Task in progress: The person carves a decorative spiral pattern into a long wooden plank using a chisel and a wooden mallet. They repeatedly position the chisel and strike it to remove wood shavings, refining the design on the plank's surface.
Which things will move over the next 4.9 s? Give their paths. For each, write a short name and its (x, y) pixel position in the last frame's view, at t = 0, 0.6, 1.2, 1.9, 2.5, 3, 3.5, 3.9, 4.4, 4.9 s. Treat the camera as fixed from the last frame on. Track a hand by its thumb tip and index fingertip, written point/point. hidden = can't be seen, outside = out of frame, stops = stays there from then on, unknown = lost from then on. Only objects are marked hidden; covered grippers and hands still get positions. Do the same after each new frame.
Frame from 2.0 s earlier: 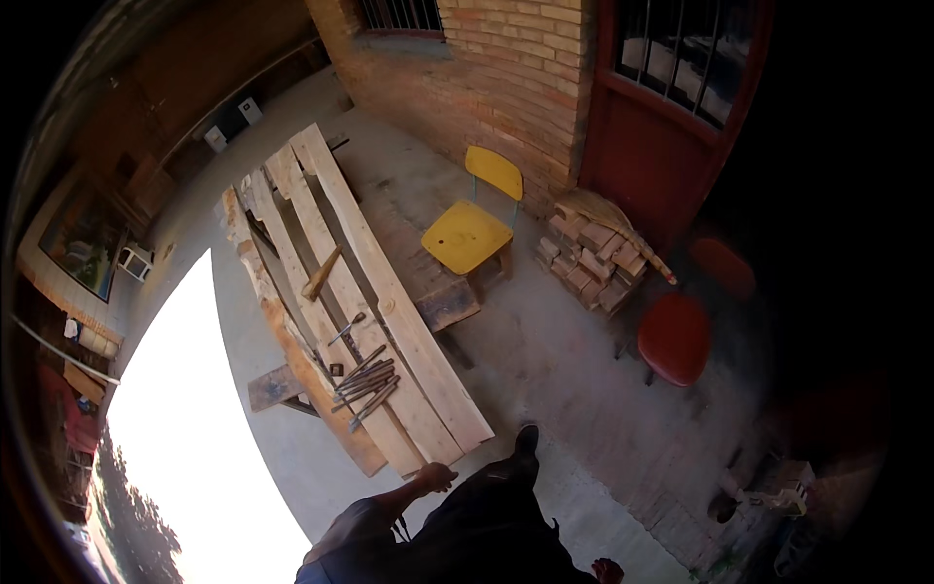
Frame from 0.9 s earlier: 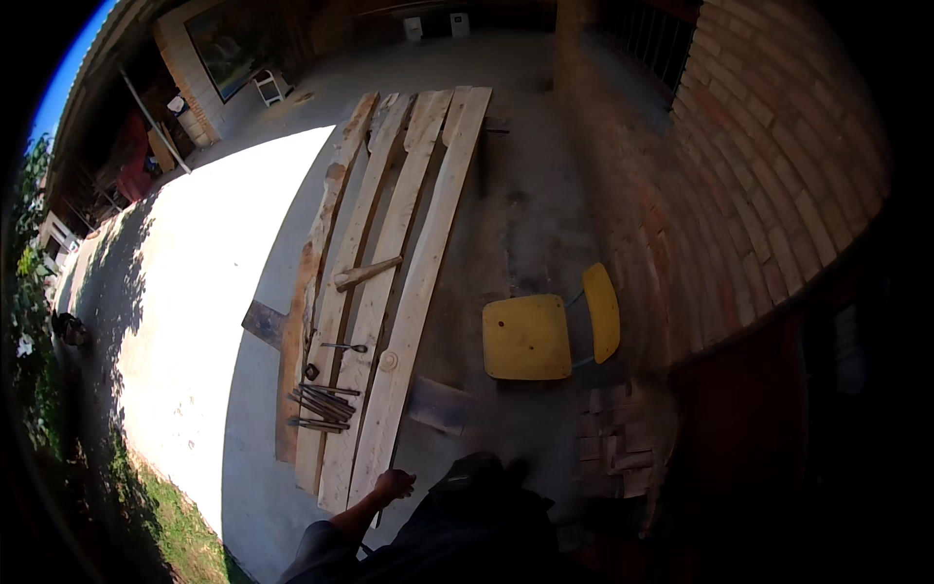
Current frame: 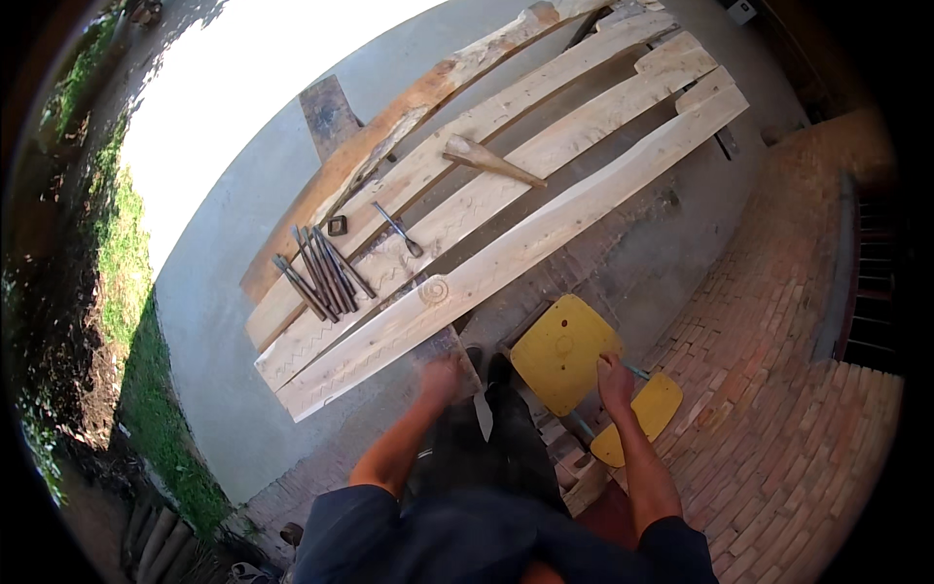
long plank with carved spiral: (474, 274) (468, 295) (474, 303) (478, 313) (479, 308) (479, 307) (449, 291) (446, 281) stops
left hand: (464, 371)/(459, 362) (485, 355)/(475, 356) (493, 364)/(481, 366) (501, 357)/(493, 353) (498, 354)/(492, 348) (496, 356)/(483, 357) (481, 342)/(471, 345) (476, 328)/(472, 325) (455, 329)/(447, 327) (457, 325)/(449, 325)
right hand: (603, 367)/(606, 358) (543, 211)/(547, 209) (545, 215)/(550, 215) (550, 216)/(557, 214) (550, 220)/(551, 214) (552, 222)/(549, 211) (538, 216)/(537, 206) (525, 215)/(524, 203) (477, 242)/(493, 238) (484, 235)/(497, 230)

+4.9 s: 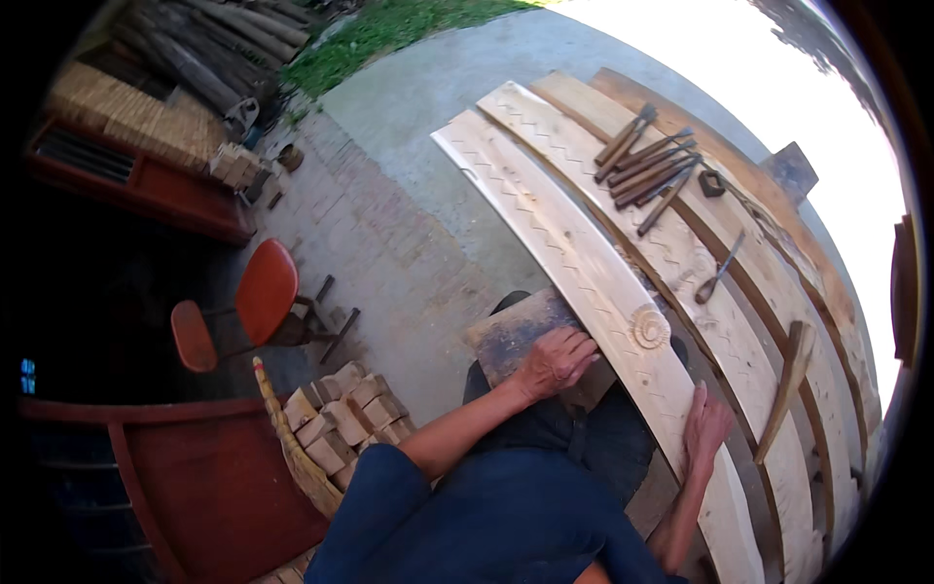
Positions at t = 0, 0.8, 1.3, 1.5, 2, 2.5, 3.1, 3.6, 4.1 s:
chisel with short rounded wooden handle: (721, 269) (721, 269) (721, 269) (725, 264) (742, 225) (741, 197) (668, 401) (681, 390) (706, 363)
left hand: (593, 359)/(595, 347) (588, 355)/(593, 344) (613, 343)/(620, 336) (615, 348)/(623, 342) (618, 353)/(626, 347) (614, 353)/(626, 345) (653, 380)/(673, 364) (654, 368)/(673, 352) (663, 363)/(685, 344)
right hand: (702, 385)/(700, 402) (706, 382)/(703, 396) (717, 354)/(719, 354) (703, 281)/(717, 290) (746, 240)/(744, 249) (749, 201)/(752, 217) (674, 428)/(652, 427) (672, 428)/(687, 408) (745, 391)/(725, 388)

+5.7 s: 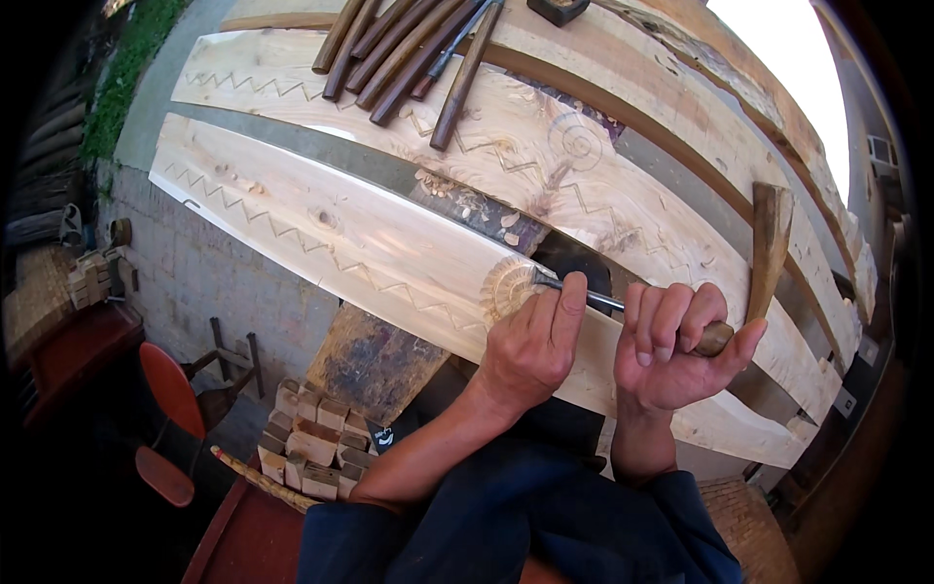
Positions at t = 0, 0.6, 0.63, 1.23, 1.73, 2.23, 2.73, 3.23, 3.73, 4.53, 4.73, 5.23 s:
chisel with short rounded wooden handle: (616, 305) (618, 316) (618, 312) (613, 306) (615, 303) (610, 296) (482, 291) (467, 285) (474, 281) (480, 277) (466, 286) (483, 281)
left hand: (563, 306)/(572, 261) (565, 310)/(580, 268) (565, 309)/(580, 267) (564, 304)/(572, 261) (563, 305)/(573, 260) (560, 295)/(573, 265) (497, 285)/(492, 257) (473, 271)/(460, 256) (487, 279)/(488, 261) (490, 280)/(483, 266) (493, 276)/(486, 261) (497, 280)/(490, 263)
right hand: (770, 321)/(692, 346) (778, 367)/(691, 373) (779, 361)/(692, 369) (771, 343)/(685, 357) (767, 322)/(691, 347) (757, 296)/(687, 330) (292, 412)/(354, 347) (291, 333)/(340, 296) (289, 326)/(347, 294) (292, 315)/(351, 289) (287, 333)/(342, 305) (296, 325)/(359, 296)

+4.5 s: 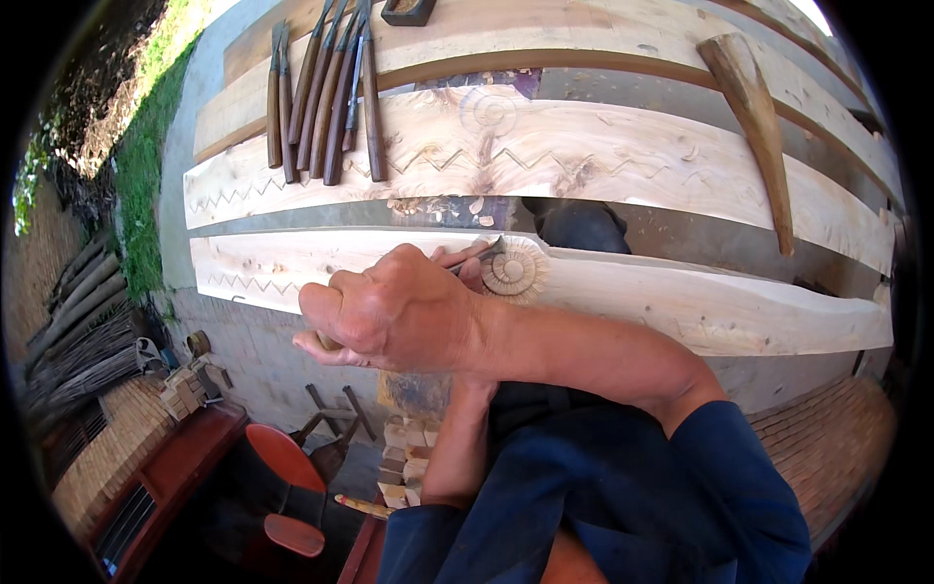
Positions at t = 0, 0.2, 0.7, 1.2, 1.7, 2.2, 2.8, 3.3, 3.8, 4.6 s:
chisel with short rounded wooden handle: (457, 267) (448, 279) (459, 270) (458, 269) (466, 259) (462, 268) (462, 262) (462, 262) (476, 254) (473, 260)
left hand: (474, 266)/(472, 255) (475, 262)/(472, 250) (481, 263)/(477, 250) (483, 261)/(480, 247) (479, 273)/(476, 257) (480, 254)/(470, 234) (479, 247)/(475, 230) (480, 248)/(480, 235) (480, 254)/(485, 244) (492, 263)/(479, 238)
right hand: (313, 350)/(346, 317) (315, 364)/(345, 330) (316, 355)/(350, 319) (315, 352)/(349, 317) (306, 323)/(345, 293) (316, 353)/(351, 327) (315, 332)/(349, 302) (317, 331)/(351, 302) (308, 317)/(341, 286) (314, 310)/(353, 289)

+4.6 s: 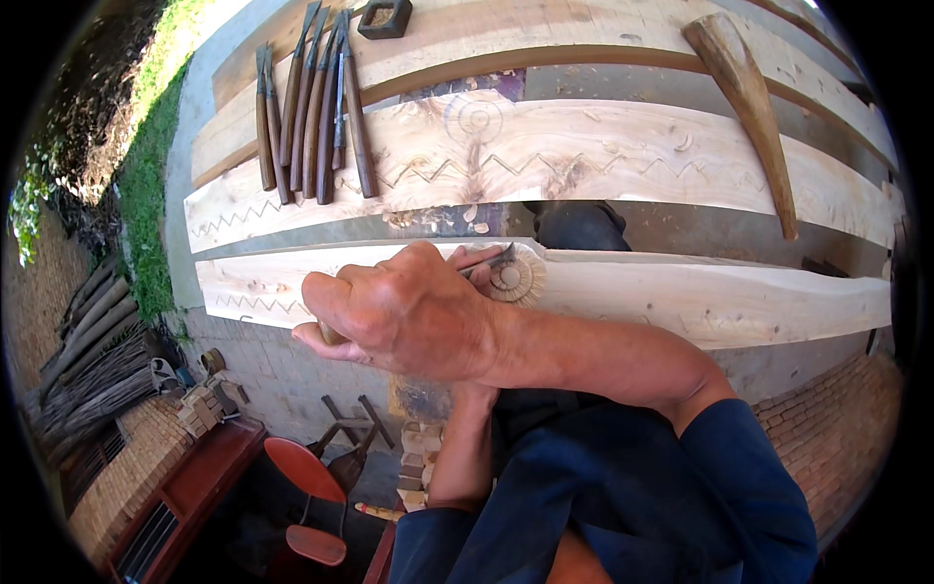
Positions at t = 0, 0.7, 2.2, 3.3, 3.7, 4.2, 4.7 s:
chisel with short rounded wooden handle: (468, 270) (473, 261) (588, 327) (583, 321) (588, 317) (520, 164) (460, 135)
left hand: (489, 271)/(475, 246) (503, 293)/(488, 264) (571, 307)/(572, 279) (571, 298)/(567, 270) (569, 299)/(571, 265) (514, 250)/(514, 238) (509, 244)/(501, 232)
right hand: (315, 329)/(350, 308) (310, 300)/(350, 286) (591, 443)/(622, 421) (595, 415)/(612, 409) (618, 401)/(617, 396) (366, 215)/(459, 239) (329, 183)/(381, 175)

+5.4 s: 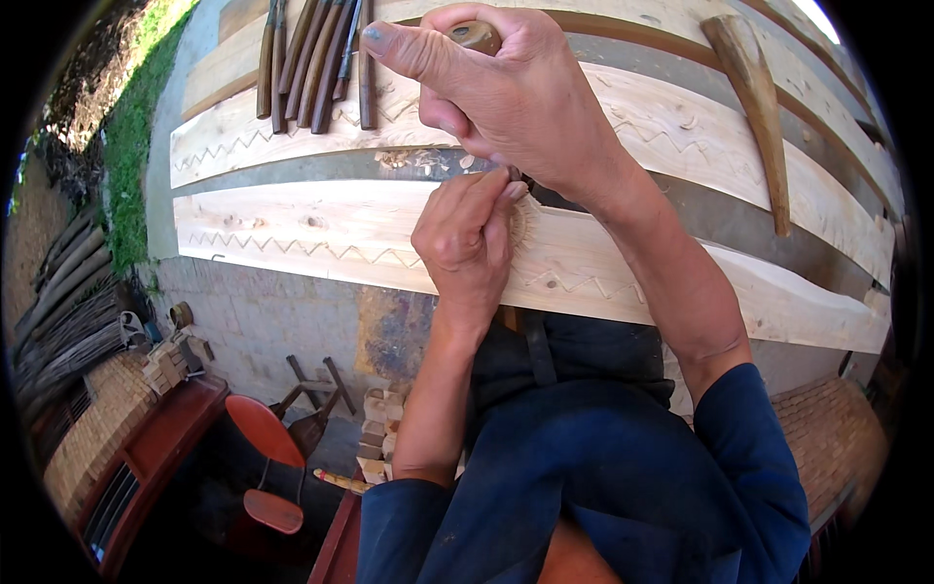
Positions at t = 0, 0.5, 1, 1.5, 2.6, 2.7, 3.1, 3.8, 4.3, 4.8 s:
chisel with short rounded wooden handle: (479, 51) (442, 50) (597, 106) (693, 171) outside outside outside (583, 300) (583, 284) (580, 276)
left hand: (512, 190)/(502, 175) (508, 187)/(497, 175) (473, 176)/(472, 157) (557, 214)/(541, 191) (577, 244)/(548, 249) (576, 244)/(546, 248) (568, 242)/(549, 231) (570, 264)/(570, 240) (563, 255)/(567, 230) (566, 254)/(565, 226)
right hand: (365, 45)/(417, 98) (332, 70)/(377, 83) outside (706, 85)/(695, 153) unknown

